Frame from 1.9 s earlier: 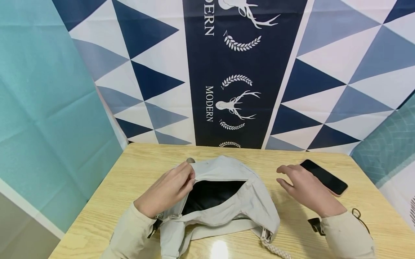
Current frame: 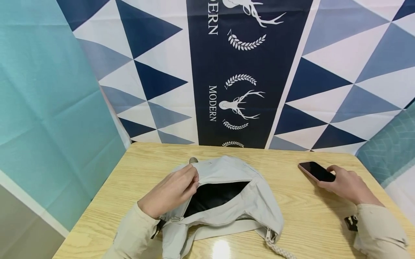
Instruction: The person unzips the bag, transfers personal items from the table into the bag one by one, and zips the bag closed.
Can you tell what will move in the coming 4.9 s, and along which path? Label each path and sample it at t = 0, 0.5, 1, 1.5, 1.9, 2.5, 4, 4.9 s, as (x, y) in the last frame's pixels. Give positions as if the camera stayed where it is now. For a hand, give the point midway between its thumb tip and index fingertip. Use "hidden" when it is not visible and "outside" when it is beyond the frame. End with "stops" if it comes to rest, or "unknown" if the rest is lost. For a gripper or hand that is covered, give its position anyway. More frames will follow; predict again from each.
black smartphone in pink case: (320, 174) (312, 183) (306, 190) (302, 197) (289, 204) (267, 212) (215, 199) (216, 196)
right hand: (328, 178) (321, 190) (317, 200) (312, 208) (300, 215) (280, 221) (228, 205) (229, 232)

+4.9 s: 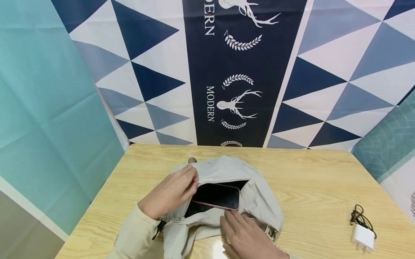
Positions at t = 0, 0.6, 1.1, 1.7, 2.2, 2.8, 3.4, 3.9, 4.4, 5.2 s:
white charger with black cable: (362, 230) (362, 230) (362, 230) (362, 230) (362, 230) (362, 230) (362, 230) (362, 230) (363, 226) (335, 217)
left hand: (203, 183) (203, 184) (204, 184) (204, 183) (203, 183) (205, 185) (208, 187) stops
right hand: (229, 231) (224, 223) (223, 216) (224, 213) (225, 219) (255, 217) (301, 204) (328, 201) (361, 218) (338, 217)

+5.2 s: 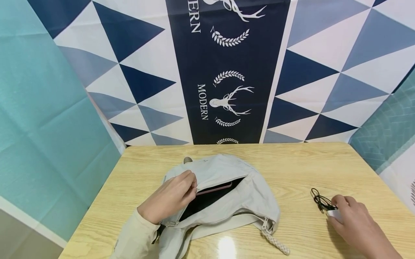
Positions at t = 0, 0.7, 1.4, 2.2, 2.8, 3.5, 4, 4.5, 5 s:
white charger with black cable: (331, 211) (318, 205) (293, 205) (248, 203) (231, 198) (228, 197) (216, 190) (217, 190) (217, 187)
right hand: (335, 211) (324, 208) (299, 209) (257, 205) (240, 201) (245, 202) (234, 198) (234, 205) (227, 208)

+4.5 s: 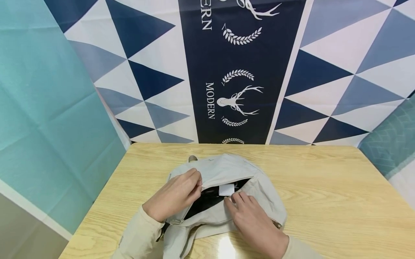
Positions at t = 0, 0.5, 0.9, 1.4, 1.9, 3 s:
right hand: (240, 206) (233, 209) (227, 202) (212, 222) (191, 236) unknown

